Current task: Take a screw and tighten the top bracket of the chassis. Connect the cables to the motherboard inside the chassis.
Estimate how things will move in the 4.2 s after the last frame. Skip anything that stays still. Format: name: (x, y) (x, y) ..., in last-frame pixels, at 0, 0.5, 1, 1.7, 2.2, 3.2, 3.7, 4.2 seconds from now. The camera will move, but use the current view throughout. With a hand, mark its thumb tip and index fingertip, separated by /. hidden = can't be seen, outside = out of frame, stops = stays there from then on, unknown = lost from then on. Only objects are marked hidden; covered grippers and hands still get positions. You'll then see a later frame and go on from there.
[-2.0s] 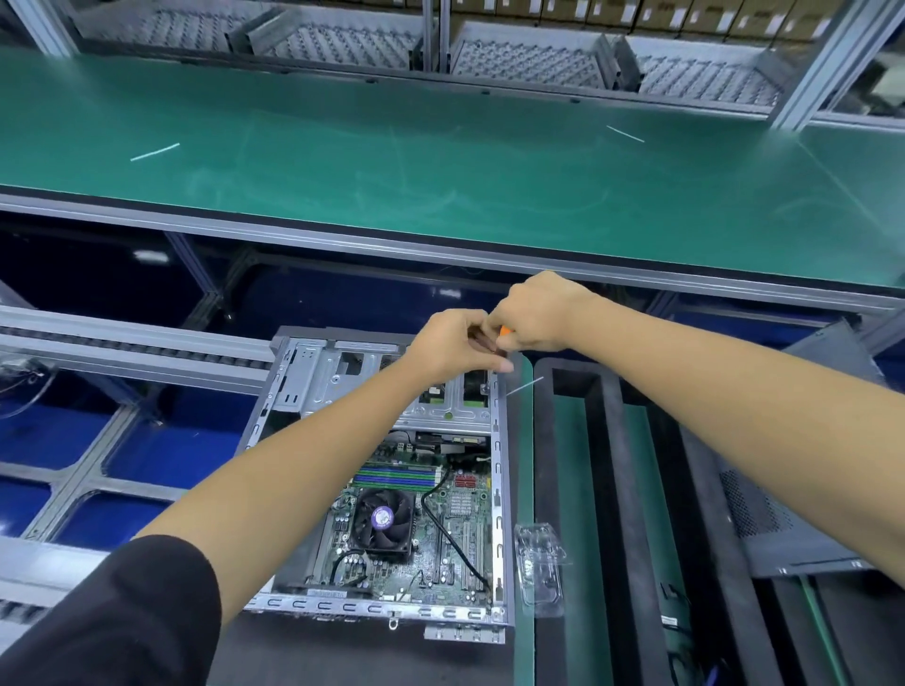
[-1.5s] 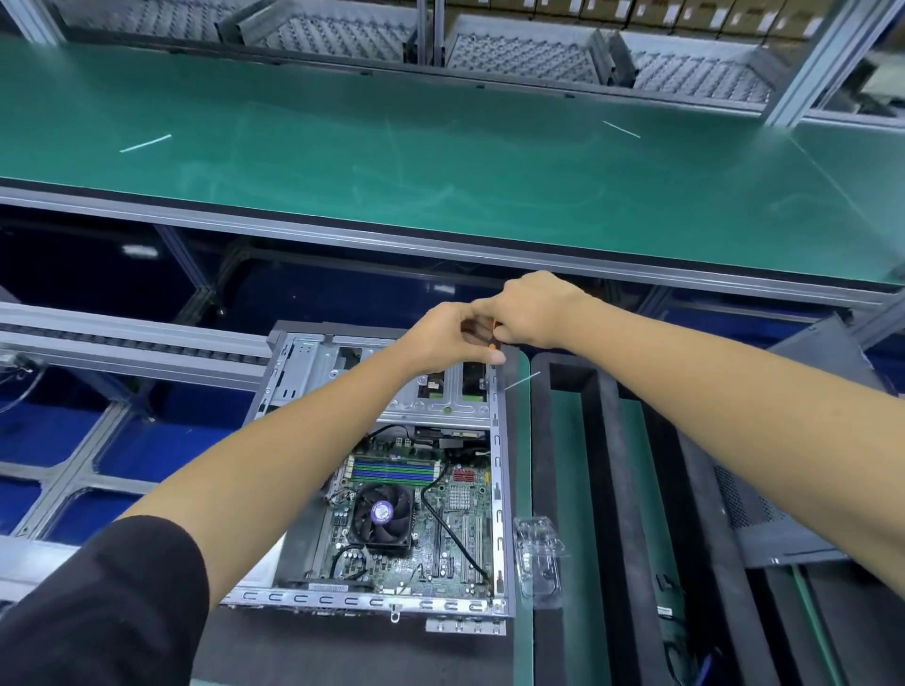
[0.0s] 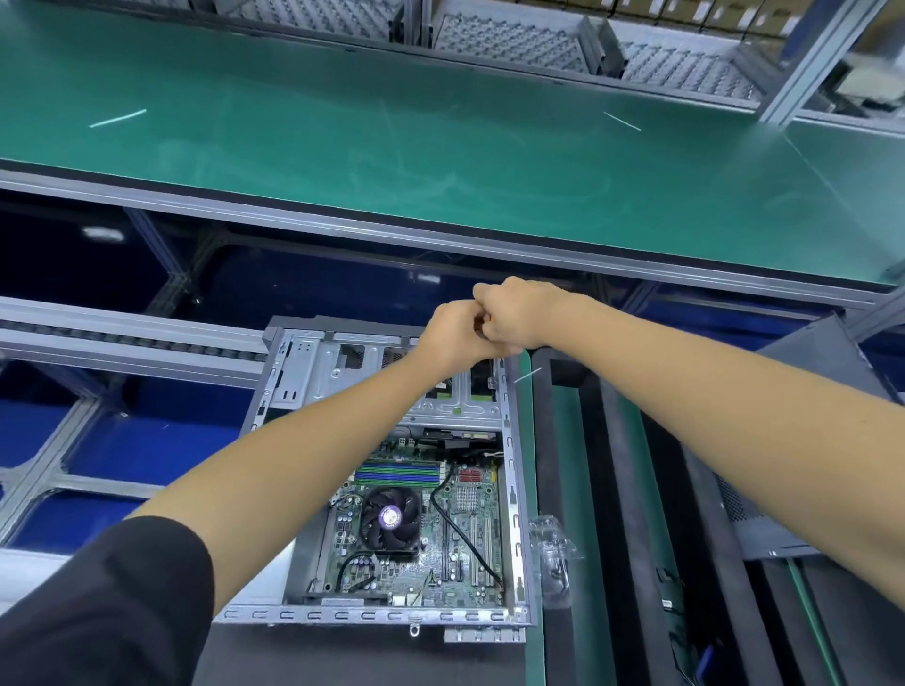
orange-handled screwdriver: (498, 329) (483, 318) (578, 421) (571, 560) (545, 554) (549, 539) stops
clear plastic screw box: (552, 560) (552, 560) (552, 560) (552, 560) (553, 579) (604, 608) (615, 605) hidden
left hand: (517, 353)/(496, 341) (498, 354)/(501, 351) (560, 404)/(572, 406) (533, 525)/(540, 528) (518, 523)/(521, 531) (588, 630)/(624, 555) (610, 626)/(608, 558) (592, 591)/(594, 544)
right hand: (489, 323)/(492, 313) (487, 325)/(489, 319) (651, 388)/(656, 405) (549, 548)/(570, 546) (555, 565)/(562, 567) (601, 569)/(616, 585) (618, 570)/(621, 571) (607, 561)/(589, 563)

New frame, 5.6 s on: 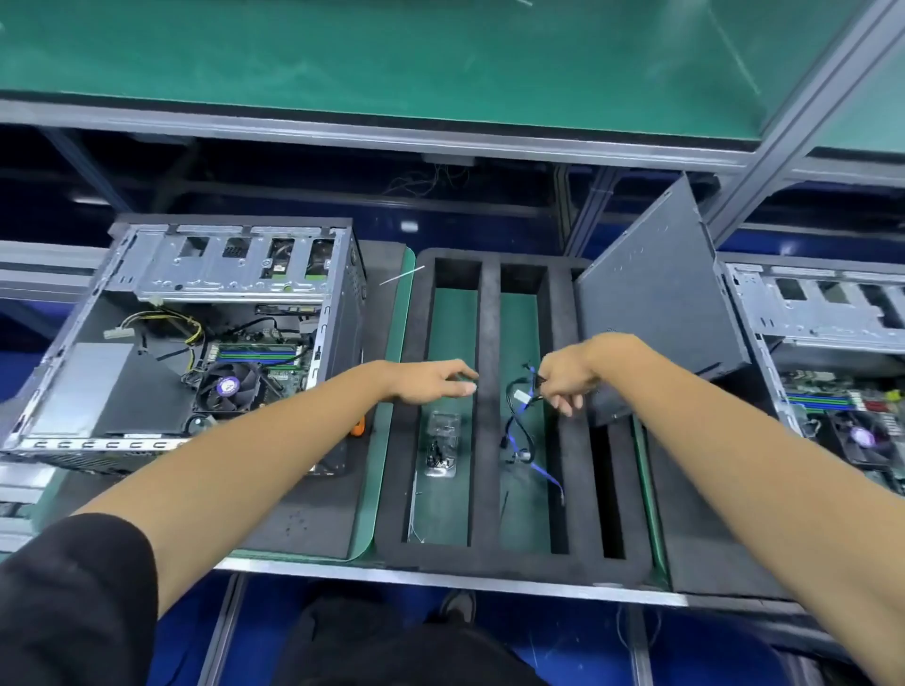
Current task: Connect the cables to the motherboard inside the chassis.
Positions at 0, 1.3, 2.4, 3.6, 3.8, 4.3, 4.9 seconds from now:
blue SATA cable: (529, 455) hidden (100, 370) (76, 331) (93, 327) (161, 362) (178, 417)
black cable with connectors: (519, 417) (293, 173) (323, 262) (318, 257) (317, 256) (310, 256) (279, 266)
left hand: (475, 390)/(472, 382) (110, 268)/(127, 267) (104, 246)/(115, 256) (43, 233)/(72, 250) (46, 234)/(68, 247) (153, 287)/(158, 301) (180, 276)/(202, 284)
right hand: (558, 396)/(568, 411) (295, 180)/(286, 193) (304, 267)/(289, 274) (300, 268)/(290, 287) (310, 269)/(292, 274) (305, 270)/(284, 274) (259, 263)/(256, 271)

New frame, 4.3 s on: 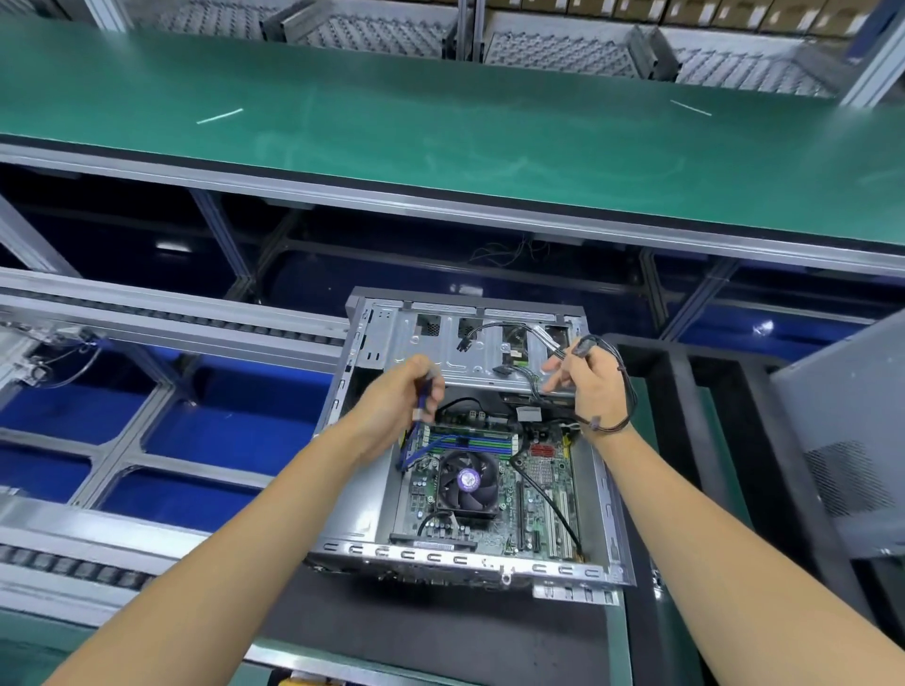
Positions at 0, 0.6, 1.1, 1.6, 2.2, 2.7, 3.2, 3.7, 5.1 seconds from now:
blue SATA cable: (424, 451) (411, 505) stops
black cable with connectors: (597, 351) (581, 362) (520, 363) (456, 413) (475, 438) (512, 393) (534, 439) (525, 414) (530, 433)
left hand: (427, 370)/(440, 387) (482, 366)/(480, 372) (453, 289)/(465, 291) (377, 320)/(397, 342) (395, 349)/(407, 372) (461, 312)/(478, 327) (498, 340)/(517, 341) (496, 391)/(509, 401) (512, 416)/(520, 419)
right hand: (570, 361)/(564, 368) (550, 356)/(543, 363) (537, 394)/(509, 370) (508, 398)/(519, 376) (552, 371)/(553, 369) (604, 357)/(600, 345) (592, 388)/(585, 396) (539, 423)/(548, 432) (544, 438)/(534, 438)

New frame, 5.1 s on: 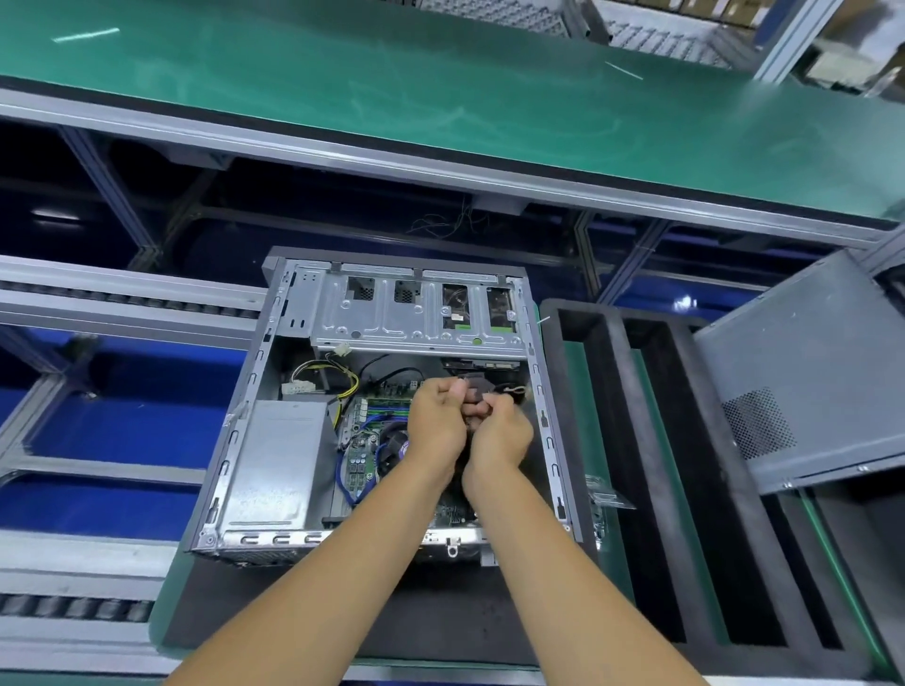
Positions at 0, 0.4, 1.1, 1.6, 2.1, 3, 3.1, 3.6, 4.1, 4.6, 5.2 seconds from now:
blue SATA cable: (344, 481) (344, 481) (344, 481) (344, 481) (344, 481) (344, 481) (344, 481) (344, 481) (352, 486) (384, 482) (418, 482)
black cable with connectors: (474, 399) (472, 404) (484, 390) (483, 384) (481, 381) (424, 399) (408, 381) (439, 358) (494, 379) (499, 380) (491, 373)
left hand: (455, 383)/(463, 385) (455, 376)/(456, 376) (492, 373)/(498, 376) (493, 382)/(490, 377) (488, 372)/(485, 378) (411, 318)/(427, 313) (401, 299)/(417, 295) (433, 354)/(435, 330) (405, 463)/(412, 445) (405, 420)/(411, 401) (454, 436)/(440, 404)
right hand: (488, 403)/(479, 404) (495, 399)/(491, 391) (495, 383)/(487, 384) (493, 377)/(481, 377) (491, 376)/(490, 374) (477, 372)/(521, 366) (472, 371)/(525, 365) (428, 377)/(433, 356) (525, 384)/(516, 371) (529, 380)/(517, 381) (512, 372)/(508, 365)

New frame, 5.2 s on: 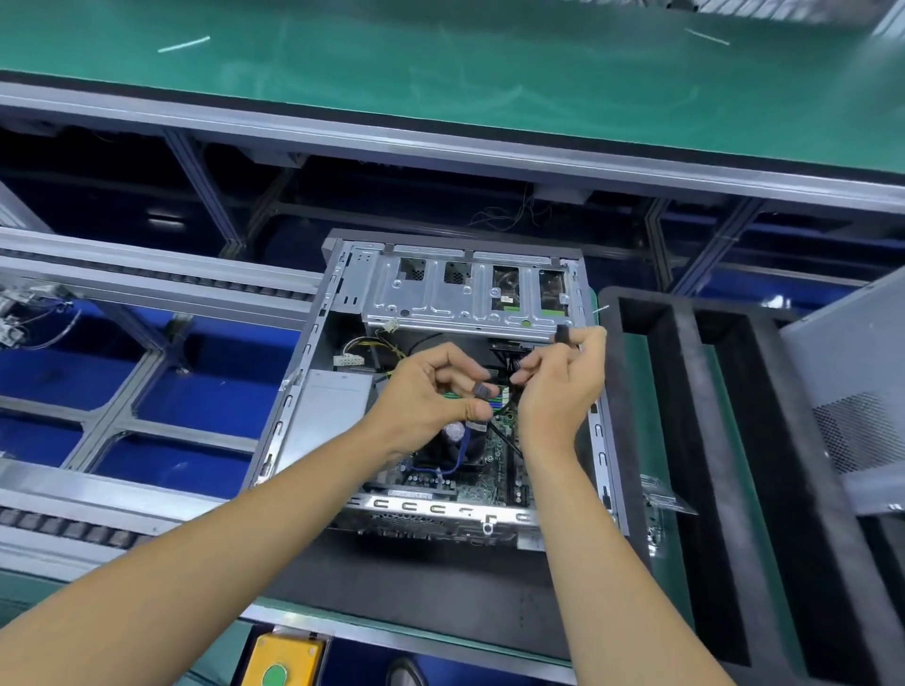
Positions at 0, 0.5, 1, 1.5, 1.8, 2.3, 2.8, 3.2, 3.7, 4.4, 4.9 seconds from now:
blue SATA cable: (458, 460) (496, 473) (475, 458) (499, 437) (422, 431) (421, 442) (419, 438) (421, 452) (425, 431) (501, 427) (470, 452)
black cable with connectors: (537, 354) (538, 352) (545, 357) (554, 358) (555, 357) (552, 360) stops
left hand: (495, 414)/(482, 381) (509, 388)/(505, 365) (492, 363)/(496, 355) (521, 370)/(521, 353) (526, 372)/(517, 360) (529, 366)/(517, 363) (550, 358)/(532, 363) (529, 361)/(527, 373) (515, 378)/(528, 366) (517, 355)/(524, 344) (522, 365)/(528, 353)
right hand: (560, 354)/(556, 345) (556, 351)/(541, 345) (567, 348)/(568, 341) (574, 348)/(575, 354) (574, 356)/(571, 353) (570, 358)/(555, 348) stops

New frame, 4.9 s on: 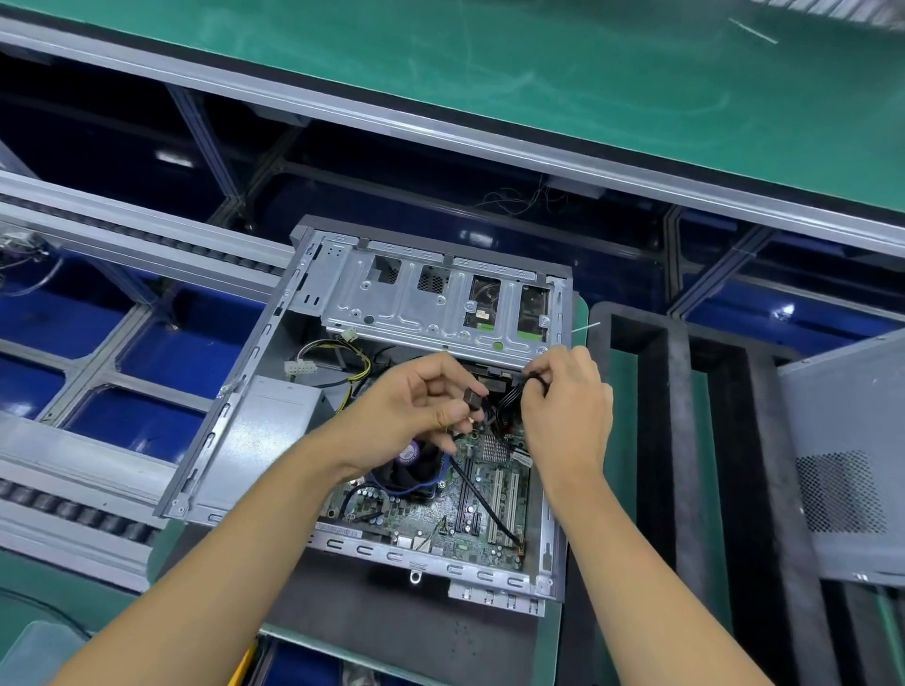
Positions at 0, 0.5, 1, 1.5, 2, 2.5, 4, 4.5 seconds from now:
blue SATA cable: (410, 489) (422, 478) (368, 450) (375, 464) (391, 459) (394, 462) (442, 463) (460, 404)
left hand: (473, 407)/(483, 393) (487, 419)/(487, 393) (481, 381)/(486, 396) (502, 387)/(503, 394) (500, 386)/(506, 390) (499, 385)/(498, 386) (362, 424)/(377, 415) (397, 393)/(401, 389)

